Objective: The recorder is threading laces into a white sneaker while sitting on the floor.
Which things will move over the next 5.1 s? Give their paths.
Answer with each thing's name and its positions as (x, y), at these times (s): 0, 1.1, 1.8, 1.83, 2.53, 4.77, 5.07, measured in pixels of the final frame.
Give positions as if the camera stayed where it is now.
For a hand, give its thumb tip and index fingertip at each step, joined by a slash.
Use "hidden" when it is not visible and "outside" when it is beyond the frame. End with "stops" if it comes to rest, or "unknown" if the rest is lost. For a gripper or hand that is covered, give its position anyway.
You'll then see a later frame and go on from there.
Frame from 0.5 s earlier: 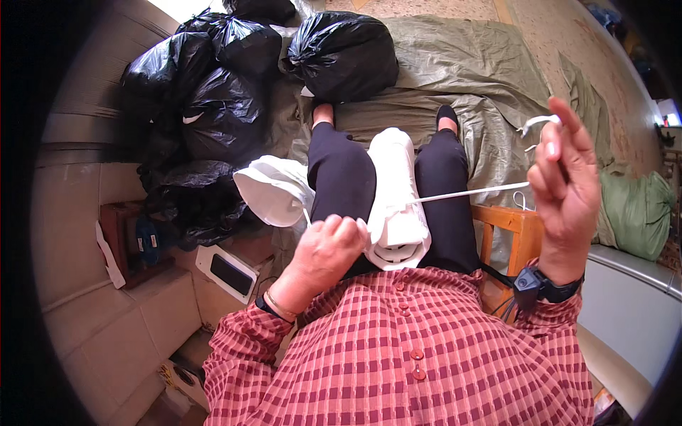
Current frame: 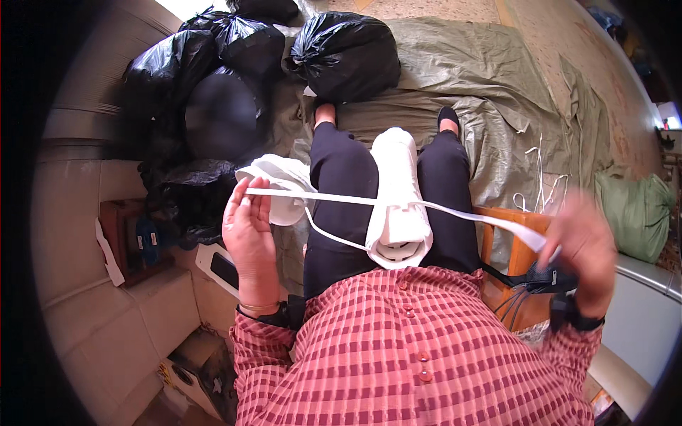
white shoelace: (396, 203) (400, 207) (402, 205) (403, 205) (402, 205) (404, 207) (355, 271)
left hand: (244, 193)/(250, 178) (363, 222)/(367, 214) (371, 214)/(374, 212) (374, 212)/(374, 212) (379, 210)/(374, 209) (371, 205)/(371, 216) (99, 386)/(101, 388)
right hand: (572, 228)/(562, 192) (441, 222)/(439, 217) (436, 212)/(433, 207) (436, 213)/(432, 207) (425, 209)/(432, 210) (413, 223)/(416, 168) (410, 228)/(408, 171)

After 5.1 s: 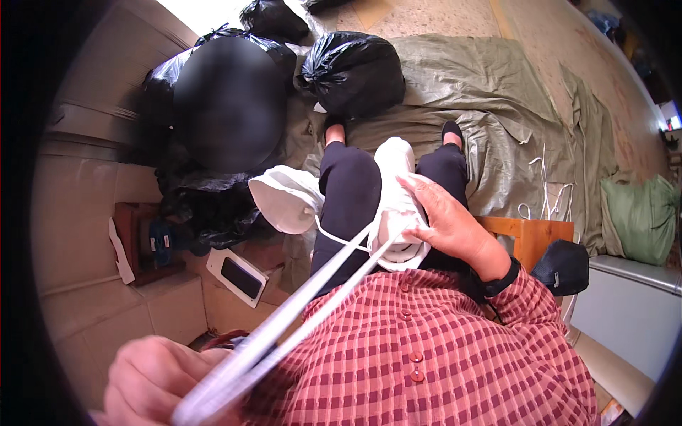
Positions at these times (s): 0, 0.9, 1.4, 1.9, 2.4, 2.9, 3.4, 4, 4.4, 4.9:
white shoelace: (346, 253) (398, 239) (402, 214) (428, 210) (398, 211) (401, 215) (399, 216) (401, 214) stops
left hand: (100, 335)/(101, 340) (388, 222)/(397, 197) (355, 185)/(361, 164) (396, 249)/(390, 258) (232, 166)/(247, 166) (360, 239)/(369, 228) (358, 233)/(364, 226) (378, 240)/(373, 231) (380, 241)/(385, 225) (409, 246)/(414, 241)
right hand: (407, 231)/(403, 176) (407, 264)/(416, 263) (439, 248)/(430, 260) (593, 184)/(583, 191) (534, 171)/(528, 163) (440, 224)/(435, 215) (435, 229)/(426, 220) (425, 236)/(433, 211) (427, 237)/(424, 217) (448, 215)/(449, 214)

